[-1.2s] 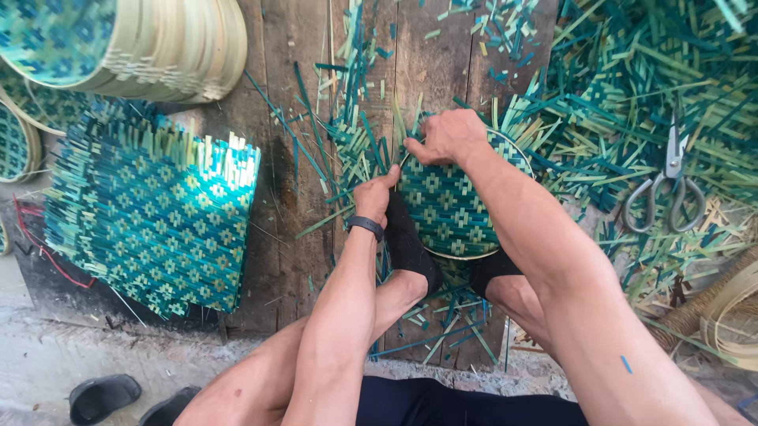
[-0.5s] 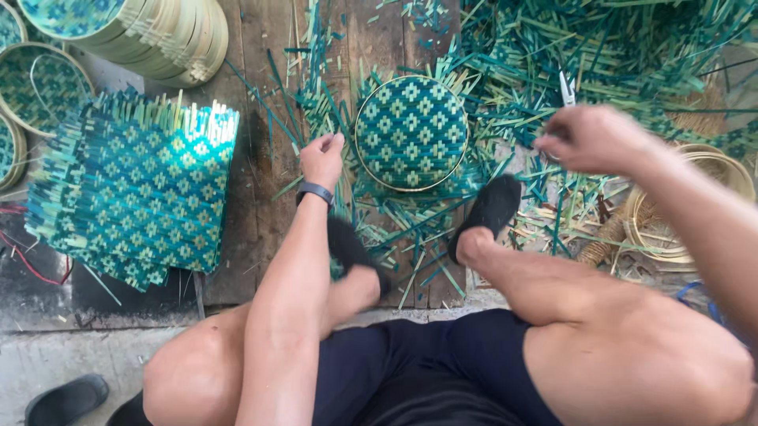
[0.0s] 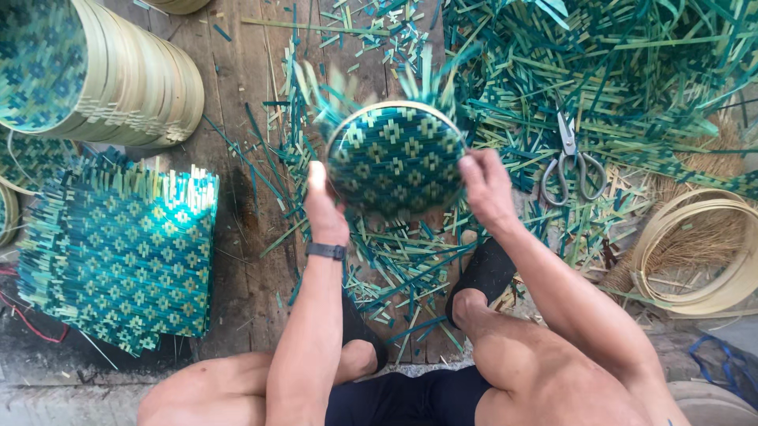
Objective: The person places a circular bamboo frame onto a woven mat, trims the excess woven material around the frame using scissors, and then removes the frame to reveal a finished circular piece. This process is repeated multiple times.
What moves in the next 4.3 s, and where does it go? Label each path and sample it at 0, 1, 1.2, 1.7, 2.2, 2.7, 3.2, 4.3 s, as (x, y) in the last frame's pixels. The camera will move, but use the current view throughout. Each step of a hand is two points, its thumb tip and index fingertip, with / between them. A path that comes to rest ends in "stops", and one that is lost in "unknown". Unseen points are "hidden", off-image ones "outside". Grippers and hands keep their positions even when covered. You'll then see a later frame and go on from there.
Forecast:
round bamboo frame with woven mat and wooden disc: (396, 159) (404, 169) (410, 193) (410, 181) (406, 168) (410, 172) (410, 173) (406, 186)
metal scissors: (570, 156) (570, 156) (570, 156) (561, 140) (541, 211) (492, 178) (488, 162) (485, 158)
left hand: (315, 169)/(326, 165) (296, 189)/(284, 184) (304, 174)/(288, 166) (404, 213)/(430, 164) (432, 171)/(376, 148) (440, 172)/(375, 156) (438, 182)/(381, 151) (412, 217)/(411, 151)
right hand: (462, 163)/(466, 161) (396, 210)/(412, 146) (396, 220)/(399, 158) (550, 178)/(575, 159) (530, 228)/(553, 221) (498, 191)/(517, 184) (494, 174)/(514, 160) (494, 165)/(508, 149)

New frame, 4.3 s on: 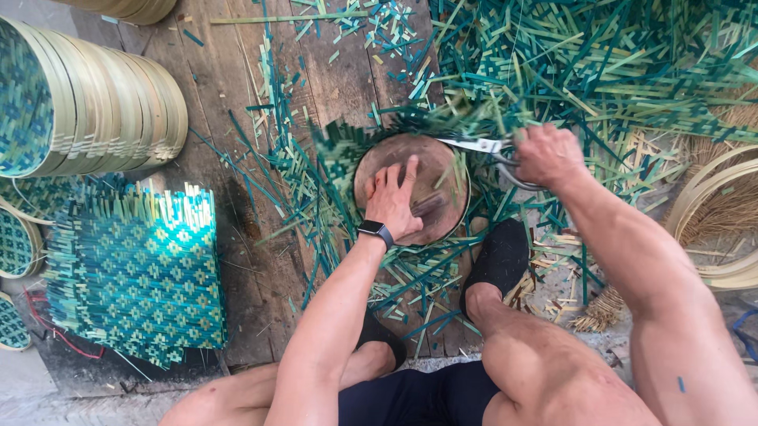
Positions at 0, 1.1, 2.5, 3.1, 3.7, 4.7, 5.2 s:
round bamboo frame with woven mat and wooden disc: (411, 189) (418, 194) (404, 192) (404, 195) (410, 190) (404, 203) (403, 201)
metal scissors: (495, 150) (491, 161) (484, 160) (466, 159) (461, 150) (474, 157) (462, 147)
green woven mat offcut strip: hidden hidden (524, 139) (508, 149) (513, 148) (503, 154) (577, 123)
left hand: (420, 223)/(412, 155) (421, 222)/(431, 159) (435, 209)/(405, 154) (424, 219)/(426, 161) (425, 215)/(388, 162) (395, 233)/(419, 179) (391, 238)/(422, 184)
right hand: (505, 157)/(521, 137) (508, 174)/(516, 153) (495, 173)/(509, 159) (489, 166)/(490, 140) (485, 155)/(490, 139) (495, 167)/(505, 147) (483, 154)/(488, 139)

